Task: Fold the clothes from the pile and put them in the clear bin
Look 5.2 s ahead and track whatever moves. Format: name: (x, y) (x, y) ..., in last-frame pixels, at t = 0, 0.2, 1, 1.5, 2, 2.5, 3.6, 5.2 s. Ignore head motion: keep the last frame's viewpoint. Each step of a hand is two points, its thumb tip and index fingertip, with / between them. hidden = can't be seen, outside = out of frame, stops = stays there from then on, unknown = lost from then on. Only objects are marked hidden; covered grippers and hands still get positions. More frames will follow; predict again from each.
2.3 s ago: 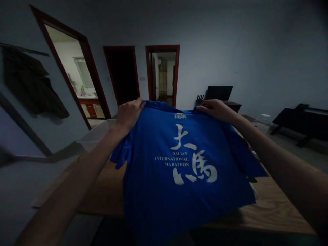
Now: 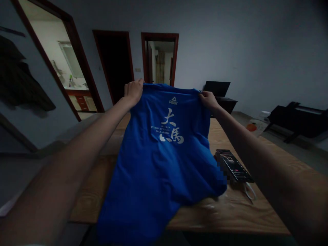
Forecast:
blue marathon T-shirt: (165, 157) (162, 160) (160, 177) (161, 178) (150, 179) (156, 180) (161, 180) (163, 195)
left hand: (141, 86)/(144, 85) (148, 100)/(150, 99) (123, 179)/(121, 178) (126, 166)/(131, 157) (112, 164)/(112, 166) (152, 177)/(152, 176) (145, 153)/(142, 150) unknown
right hand: (195, 93)/(196, 98) (190, 104)/(194, 109) (197, 171)/(197, 171) (197, 155)/(198, 155) (173, 185)/(172, 184) (178, 181)/(176, 176) (182, 148)/(181, 149) (186, 147)/(182, 146)

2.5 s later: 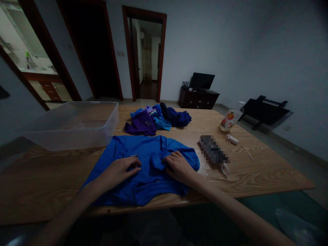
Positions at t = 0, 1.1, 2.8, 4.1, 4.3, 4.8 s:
blue marathon T-shirt: (145, 168) (150, 168) (152, 181) (142, 185) (144, 178) (164, 161)
left hand: (140, 166)/(141, 165) (132, 144)/(129, 141) unknown
right hand: (166, 167)/(164, 163) (170, 136)/(169, 138) (174, 135)/(170, 134) (177, 144)/(176, 143) (185, 134)/(185, 134) (192, 123)/(193, 124)

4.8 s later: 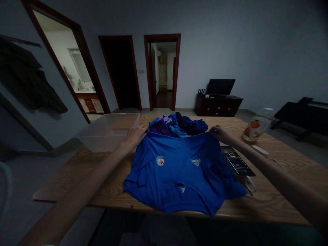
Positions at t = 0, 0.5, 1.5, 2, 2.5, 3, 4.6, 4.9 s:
blue marathon T-shirt: (179, 169) (175, 184) (168, 190) (158, 174) (161, 186) (162, 185) (145, 186) (156, 190)
left hand: (147, 134)/(149, 133) (117, 185)/(122, 187) (135, 174)/(137, 170) (175, 196)/(177, 187) unknown
right hand: (208, 132)/(209, 133) (239, 192)/(231, 189) (211, 165)/(210, 166) (211, 174)/(208, 159) (218, 177)/(217, 169) (212, 174)/(212, 170) (164, 189)/(165, 182) (181, 172)/(180, 171)

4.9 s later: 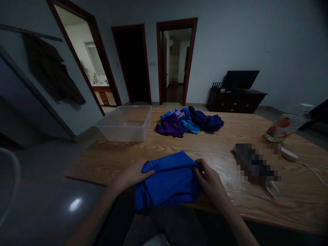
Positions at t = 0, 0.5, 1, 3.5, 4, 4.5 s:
blue marathon T-shirt: (167, 180) (186, 179) (170, 176) (127, 122) stops
left hand: (155, 171)/(151, 167) (178, 180)/(178, 165) (156, 162)/(160, 158) (149, 96)/(149, 96) (173, 120)/(177, 115) (176, 118)/(172, 119)
right hand: (194, 167)/(193, 166) (203, 166)/(203, 164) (157, 200)/(155, 191) unknown

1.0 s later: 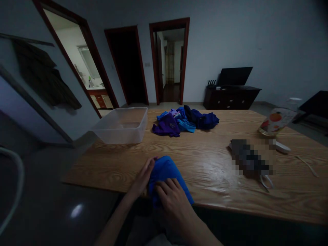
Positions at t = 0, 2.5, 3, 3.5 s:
blue marathon T-shirt: (168, 175) (123, 124) stops
left hand: (153, 162)/(157, 158) (144, 97)/(143, 97) (169, 120)/(173, 115) (172, 118)/(168, 118)

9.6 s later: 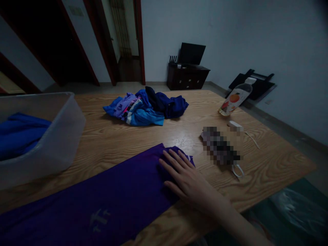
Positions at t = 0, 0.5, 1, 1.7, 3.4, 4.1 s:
dark purple shirt: (100, 202) (97, 204) (145, 191) (150, 178) (149, 207) (153, 184)
right hand: (164, 182)/(159, 160) (157, 194)/(153, 169) (178, 184)/(171, 168) (176, 183)/(173, 166) (177, 224)/(170, 216) (155, 217)/(150, 180)

